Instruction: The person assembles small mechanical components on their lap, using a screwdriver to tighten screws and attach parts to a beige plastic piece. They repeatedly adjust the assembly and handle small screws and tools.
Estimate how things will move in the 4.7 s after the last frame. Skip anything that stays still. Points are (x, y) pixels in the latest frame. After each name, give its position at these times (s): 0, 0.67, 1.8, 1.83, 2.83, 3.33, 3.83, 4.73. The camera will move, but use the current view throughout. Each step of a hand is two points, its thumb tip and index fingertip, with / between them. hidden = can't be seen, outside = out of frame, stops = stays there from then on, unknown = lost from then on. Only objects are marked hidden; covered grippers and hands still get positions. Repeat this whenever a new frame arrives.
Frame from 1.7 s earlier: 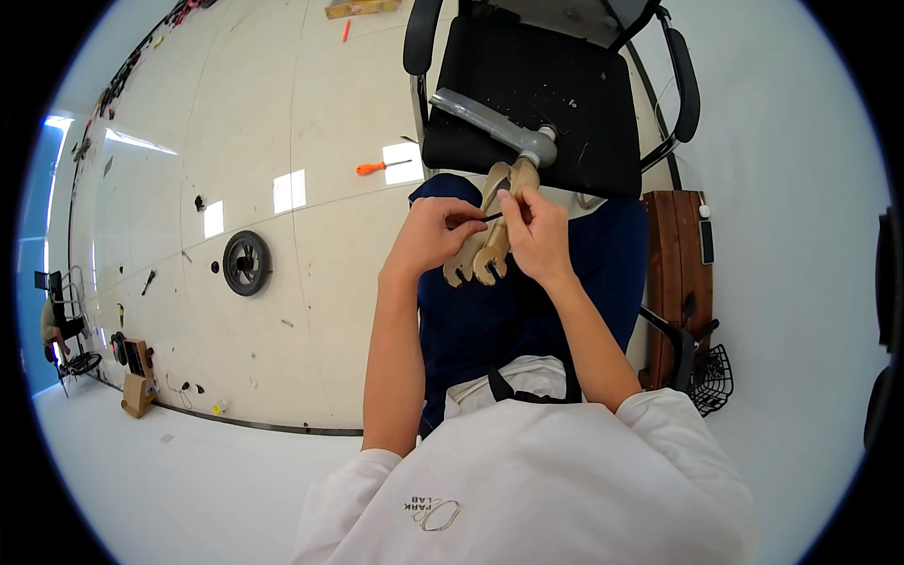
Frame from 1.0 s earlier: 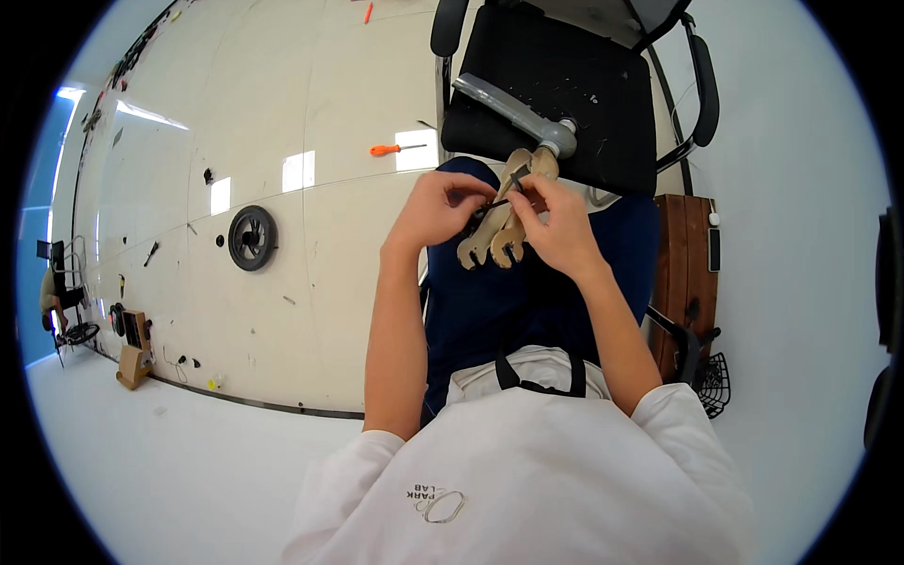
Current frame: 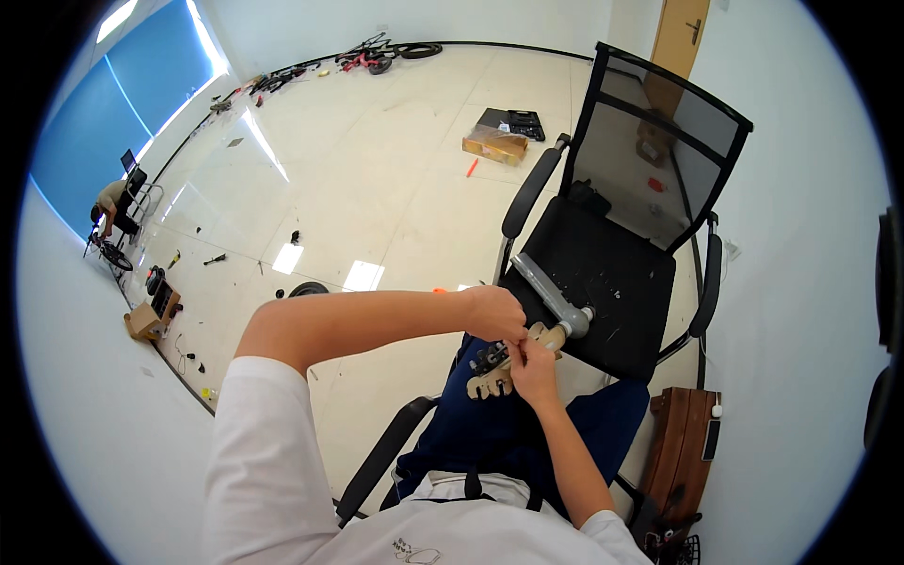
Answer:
left hand: (500, 331)/(500, 327) (509, 331)/(494, 343) (509, 313)/(506, 308) (510, 313)/(507, 310) (505, 360)/(517, 353) (508, 360)/(518, 353) (516, 360)/(524, 353) (504, 371)/(510, 350)
right hand: (508, 343)/(513, 347) (499, 343)/(503, 335) (499, 345)/(502, 345) (501, 344)/(504, 344) (539, 354)/(542, 352) (531, 349)/(539, 354) (546, 354)/(550, 336) (549, 349)/(544, 333)

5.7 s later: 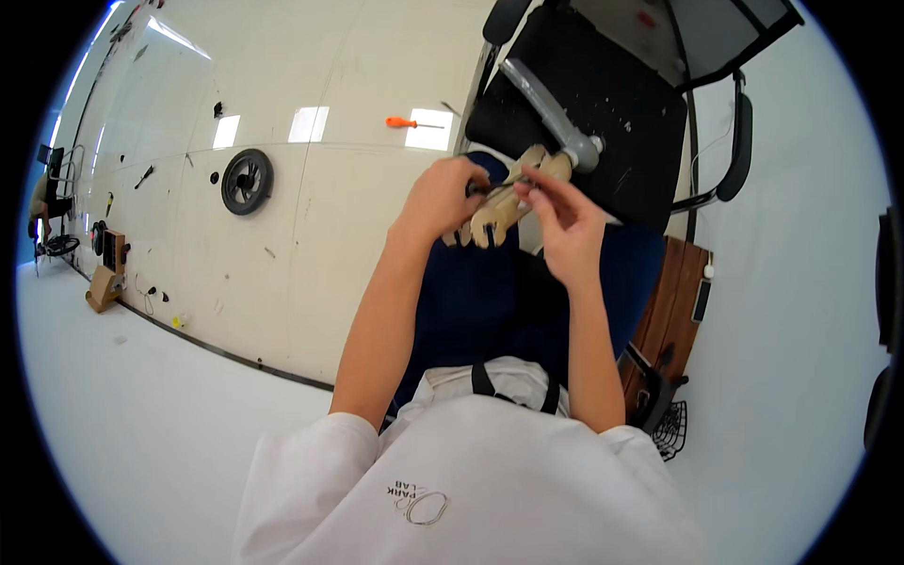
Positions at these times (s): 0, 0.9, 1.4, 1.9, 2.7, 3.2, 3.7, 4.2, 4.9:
beige bicycle fork with gray frame tube: (557, 167) (560, 159) (553, 167) (550, 169) (552, 171) (535, 167) (545, 167) (547, 170) (540, 162)
black hex key: (504, 185) (510, 168) (505, 169) (503, 166) (506, 166) (528, 178) (524, 171) (516, 176) (534, 176)
left hand: (479, 200)/(479, 186) (492, 186)/(494, 176) (491, 181)/(498, 167) (499, 183)/(495, 168) (489, 179)/(499, 168) (505, 194)/(510, 182) (503, 187)/(509, 172) (498, 189)/(503, 176) (504, 191)/(507, 180)
right hand: (533, 195)/(526, 173) (513, 162)/(511, 158) (514, 180)/(510, 149) (512, 160)/(513, 142) (521, 170)/(513, 148) (549, 150)/(540, 143) (540, 162)/(530, 136) (530, 179)/(530, 166) (547, 148)/(540, 137)

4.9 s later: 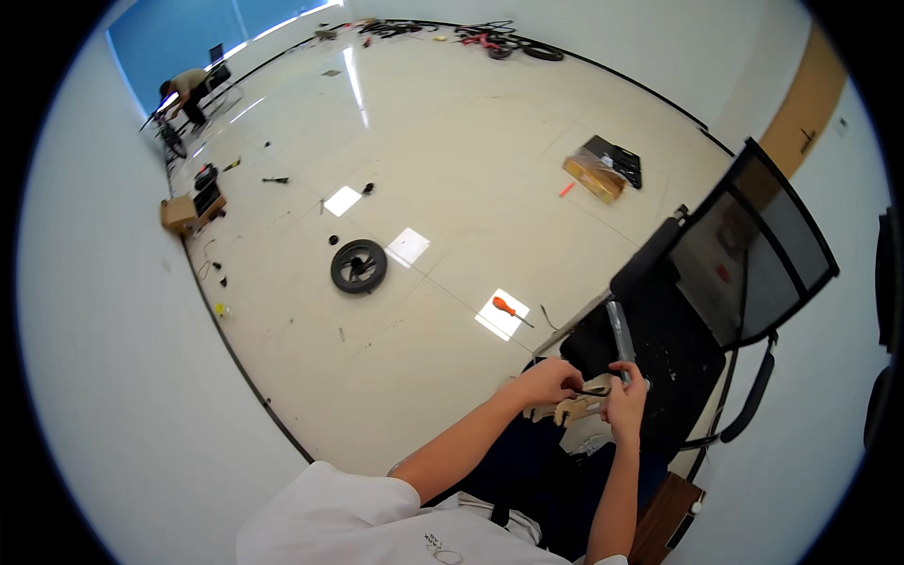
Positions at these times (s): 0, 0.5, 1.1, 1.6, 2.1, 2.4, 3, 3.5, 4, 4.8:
black hex key: (596, 393) (591, 395) (586, 384) (587, 388) (584, 392) (585, 391) (580, 387) (584, 388) (576, 388) (580, 395)
left hand: (571, 396)/(577, 389) (571, 395)/(578, 388) (569, 391)/(575, 383) (565, 389)/(570, 383) (564, 391)/(571, 384) (560, 387)/(569, 373) (554, 390)/(559, 380) (553, 383)/(560, 379) stops
right hand: (614, 376)/(612, 367) (603, 396)/(609, 394) (601, 387)/(607, 389) (596, 400)/(598, 388) (604, 372)/(607, 364) (607, 383)/(606, 375) (597, 385)/(602, 398) (597, 405)/(598, 378) (591, 383)/(597, 390) (597, 404)/(604, 394)

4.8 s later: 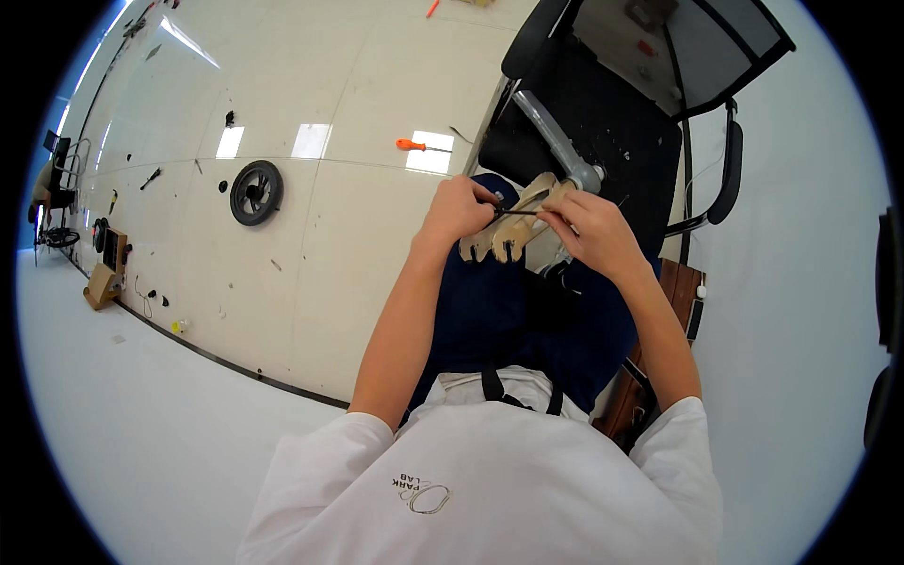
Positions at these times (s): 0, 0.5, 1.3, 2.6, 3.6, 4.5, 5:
beige bicycle fork with gray frame tube: (562, 191) (564, 188) (554, 194) (564, 186) (559, 200) (561, 202) (559, 216)
black hex key: (518, 212) (511, 204) (511, 202) (521, 174) (524, 200) (513, 202) (517, 194)
left hand: (484, 206)/(493, 198) (491, 213)/(496, 205) (494, 215)/(491, 204) (492, 206)/(488, 198) (509, 217)/(506, 212) (506, 222)/(501, 223) (503, 214)/(499, 211)
right hand: (545, 216)/(548, 201) (533, 208)/(521, 196) (517, 179)/(536, 192) (515, 181)/(526, 193) (547, 186)/(540, 178) (526, 199)/(530, 174) (526, 196)/(530, 177)

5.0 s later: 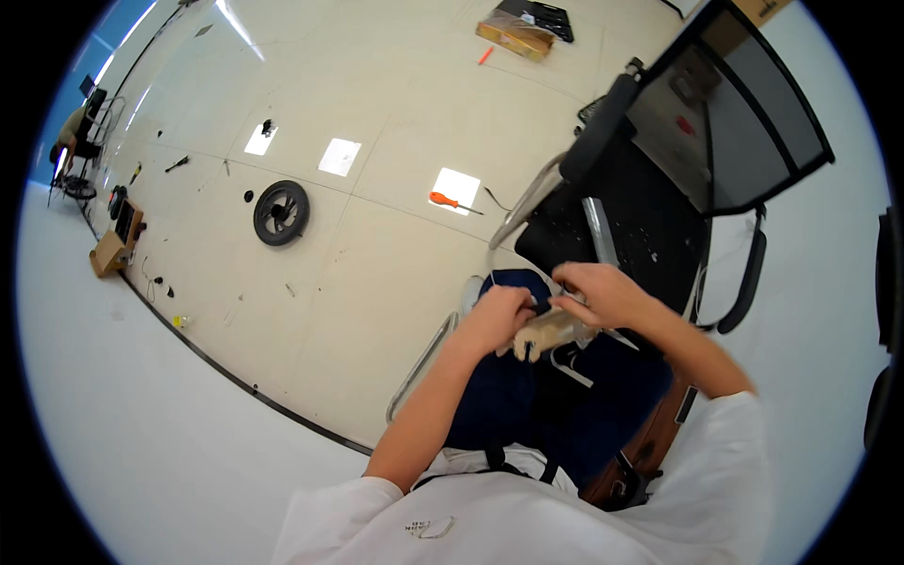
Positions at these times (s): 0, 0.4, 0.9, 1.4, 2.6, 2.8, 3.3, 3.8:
black hex key: (549, 301) (556, 277) (542, 274) hidden (545, 310) (544, 311) (549, 307) (538, 306)
left hand: (531, 311)/(527, 306) (524, 300)/(520, 293) (534, 270)/(542, 262) (530, 281)/(523, 270) (516, 285)/(521, 281) (510, 292)/(518, 285) (507, 304)/(520, 296) (517, 304)/(528, 295)
right hand: (558, 304)/(565, 286) (551, 283)/(558, 276) (537, 279)/(539, 275) (528, 288)/(529, 283) (558, 301)/(558, 288) (558, 302)/(557, 289) (572, 293)/(567, 279) (548, 300)/(541, 274)

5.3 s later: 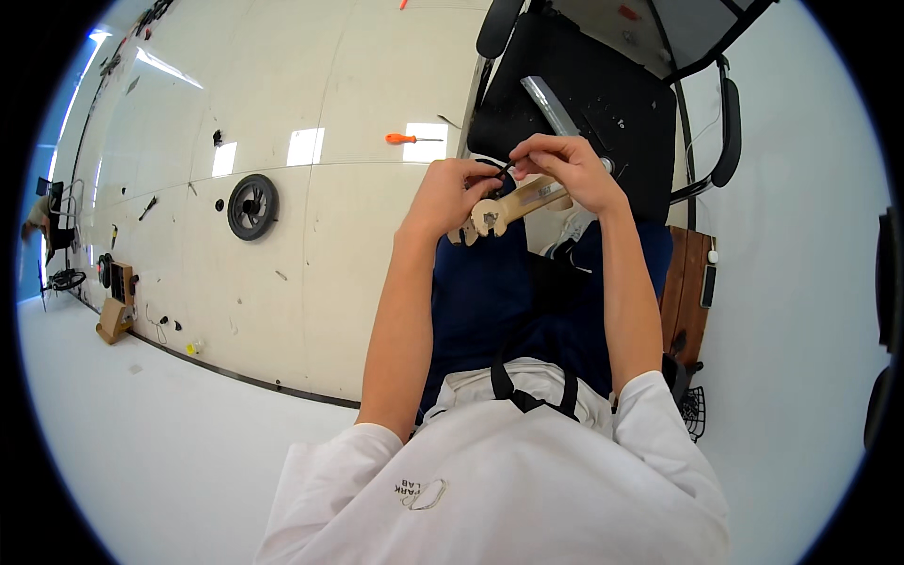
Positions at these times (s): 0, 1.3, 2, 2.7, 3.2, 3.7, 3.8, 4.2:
right hand: (531, 152)/(515, 155) (515, 203)/(511, 206) (513, 177)/(512, 164) (512, 160)/(515, 146) (524, 167)/(504, 164) (522, 170)/(509, 162) (521, 166)/(504, 159) (512, 157)/(504, 154)

